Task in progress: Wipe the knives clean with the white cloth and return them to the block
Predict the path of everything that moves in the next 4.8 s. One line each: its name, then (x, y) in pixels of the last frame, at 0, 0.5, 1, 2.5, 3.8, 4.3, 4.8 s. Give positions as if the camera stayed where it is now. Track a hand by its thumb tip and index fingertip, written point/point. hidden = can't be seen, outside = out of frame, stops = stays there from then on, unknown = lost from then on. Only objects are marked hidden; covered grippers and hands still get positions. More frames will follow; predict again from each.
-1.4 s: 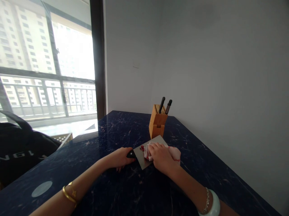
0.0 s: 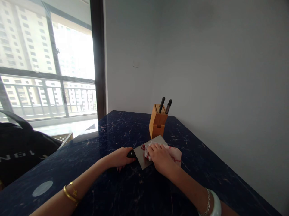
steel cleaver with black handle: (144, 154) (144, 161) (143, 160) (146, 154) (148, 152) stops
white cloth with pink trim: (164, 152) (160, 152) (158, 149) (165, 148) (161, 153) stops
right hand: (153, 154)/(148, 151) (150, 154)/(147, 150) (145, 154)/(143, 148) (155, 151)/(151, 147) (156, 164)/(149, 158) stops

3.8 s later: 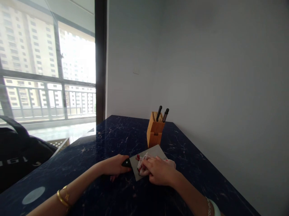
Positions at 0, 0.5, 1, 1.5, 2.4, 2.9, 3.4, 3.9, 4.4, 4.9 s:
steel cleaver with black handle: (144, 163) (143, 162) (142, 162) (142, 162) (143, 162) (142, 162) (142, 160) (142, 161) (138, 170) (138, 170)
white cloth with pink trim: (156, 164) (156, 164) (156, 164) (156, 164) (156, 164) (163, 159) (159, 161) (156, 163) (155, 160) (154, 160)
right hand: (151, 177)/(144, 169) (151, 176)/(143, 168) (151, 176)/(144, 169) (151, 176)/(143, 169) (151, 176)/(143, 169) (152, 161)/(147, 159) unknown

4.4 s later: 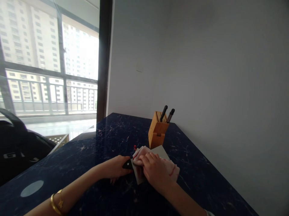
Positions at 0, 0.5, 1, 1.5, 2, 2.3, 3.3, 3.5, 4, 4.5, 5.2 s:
steel cleaver with black handle: (140, 172) (140, 172) (145, 166) (144, 166) (145, 166) (143, 166) (143, 167) (143, 167) (142, 171) (144, 169) (146, 169)
white cloth with pink trim: (158, 162) (157, 162) (173, 164) (167, 162) (170, 166) (165, 166) (169, 168) (169, 166) (164, 164) (171, 168) (177, 171)
right hand: (145, 164)/(142, 160) (141, 163)/(137, 158) (162, 151)/(158, 145) (152, 162)/(147, 157) (154, 166)/(148, 157) (149, 174)/(144, 166) (151, 174)/(146, 168) (152, 167)/(146, 160) (146, 165)/(141, 161) (150, 159)/(145, 154) (163, 151)/(159, 146)

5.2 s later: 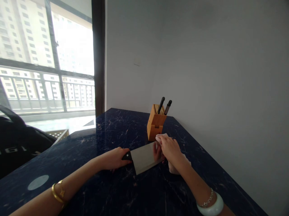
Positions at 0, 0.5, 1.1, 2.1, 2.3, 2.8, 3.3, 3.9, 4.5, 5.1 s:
white cloth with pink trim: (174, 159) (176, 160) (169, 162) (178, 160) (172, 163) (175, 166) (174, 161) (173, 166) (182, 172) (177, 174)
right hand: (161, 142)/(157, 138) (157, 156)/(152, 148) (146, 171)/(142, 170) (154, 162)/(152, 161) (146, 166)/(143, 162) (154, 147)/(150, 145) (147, 154)/(143, 150) (159, 145)/(153, 141) (162, 157)/(157, 153) (149, 171)/(144, 167)

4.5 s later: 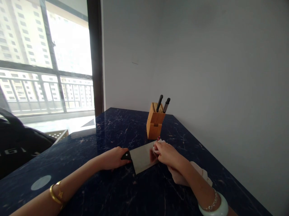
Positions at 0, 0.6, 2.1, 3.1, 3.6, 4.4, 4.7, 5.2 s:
white cloth with pink trim: (182, 170) (176, 172) (173, 156) (175, 157) (176, 157) (176, 157) (176, 157) (174, 157)
right hand: (161, 155)/(157, 151) (148, 169)/(143, 165) (149, 155)/(143, 156) (151, 153)/(146, 151) (150, 152)/(146, 149) (150, 152)/(144, 148) (151, 151)/(144, 144) (148, 151)/(145, 146)

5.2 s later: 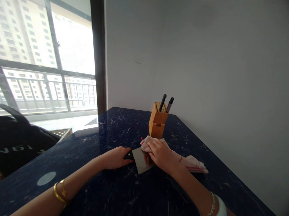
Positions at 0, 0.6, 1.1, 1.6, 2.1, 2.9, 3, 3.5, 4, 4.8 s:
white cloth with pink trim: (177, 158) (172, 158) (169, 158) (177, 158) (178, 160) (180, 160) (180, 160) (190, 165) (173, 164) (170, 167)
right hand: (150, 151)/(148, 146) (146, 154)/(142, 149) (144, 155)/(139, 150) (152, 150)/(147, 145) (153, 150)/(147, 145) (154, 147)/(150, 145) (153, 149)/(150, 145) (165, 146)/(161, 142) (144, 156)/(139, 153) (140, 162)/(136, 159)

